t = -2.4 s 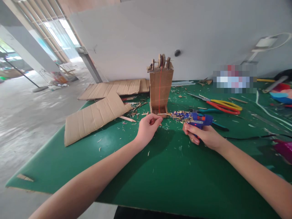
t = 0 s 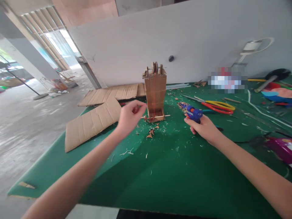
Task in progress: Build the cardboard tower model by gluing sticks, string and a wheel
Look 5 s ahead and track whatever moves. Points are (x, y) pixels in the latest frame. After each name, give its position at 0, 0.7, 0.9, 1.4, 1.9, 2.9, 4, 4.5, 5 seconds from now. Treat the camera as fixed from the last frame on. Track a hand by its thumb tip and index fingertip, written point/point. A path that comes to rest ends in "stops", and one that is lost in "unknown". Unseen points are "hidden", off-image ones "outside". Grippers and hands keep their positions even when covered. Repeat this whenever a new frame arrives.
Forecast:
blue hot glue gun: (193, 114) (191, 114) (191, 115) (183, 118) (183, 121) (189, 122) stops
left hand: (145, 106)/(145, 108) (153, 112)/(153, 115) (156, 110)/(155, 113) (156, 111)/(156, 114) (156, 111)/(155, 114) (153, 112)/(154, 116) (153, 113)/(153, 116) (154, 112)/(158, 111) (140, 109)/(147, 106)
right hand: (183, 119)/(186, 119) (182, 120)/(183, 120) (183, 120)/(184, 120) (186, 123)/(184, 114) (187, 124)/(186, 114) (166, 124)/(162, 117) (162, 124)/(158, 117) (162, 124)/(159, 118) (159, 125)/(158, 117)

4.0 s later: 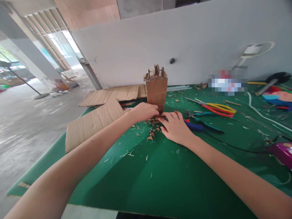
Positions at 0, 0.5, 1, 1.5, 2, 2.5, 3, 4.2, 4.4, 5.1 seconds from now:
left hand: (153, 115)/(153, 117) (155, 114)/(158, 113) (141, 111)/(147, 108) (140, 113)/(145, 110) (140, 113)/(144, 111) (141, 113)/(144, 111) (141, 114)/(145, 112) (140, 121)/(146, 117) (141, 122)/(145, 118) (143, 104)/(147, 103)
right hand: (163, 126)/(159, 119) (162, 126)/(159, 119) (159, 127)/(158, 119) (157, 133)/(157, 119) (158, 133)/(157, 120) (157, 133)/(157, 121) (157, 131)/(157, 120) (158, 129)/(157, 119) (158, 129)/(158, 119) (170, 120)/(167, 117)

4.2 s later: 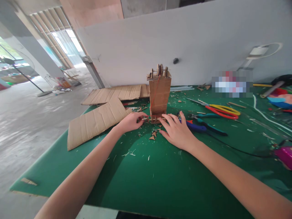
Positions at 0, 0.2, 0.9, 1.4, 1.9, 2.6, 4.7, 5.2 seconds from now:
thin red string: (159, 98) (159, 98) (159, 98) (164, 104) (162, 106) (162, 110) (162, 99) (162, 99)
left hand: (143, 120)/(148, 117) (143, 122)/(147, 118) (146, 104)/(150, 103) (164, 95)/(171, 96) (153, 107)/(157, 107) (160, 113)/(159, 117) outside (156, 127)/(150, 129)
right hand: (161, 129)/(160, 119) (161, 129)/(160, 119) (172, 120)/(170, 117) (174, 118)/(171, 120) (172, 119)/(170, 119) (171, 121)/(170, 120) (183, 114)/(179, 109) (170, 122)/(174, 124)

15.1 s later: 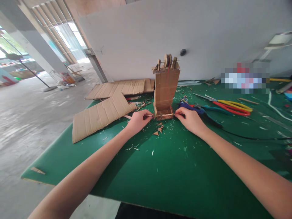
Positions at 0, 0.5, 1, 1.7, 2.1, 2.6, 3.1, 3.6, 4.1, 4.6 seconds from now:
left hand: (151, 117)/(152, 117) (151, 117)/(152, 117) (150, 118)/(153, 114) (152, 118)/(153, 114) (152, 118)/(153, 114) (152, 119)/(153, 114) (153, 119)/(154, 114) (153, 121)/(155, 114) (155, 120)/(156, 118) (155, 121)/(156, 119)

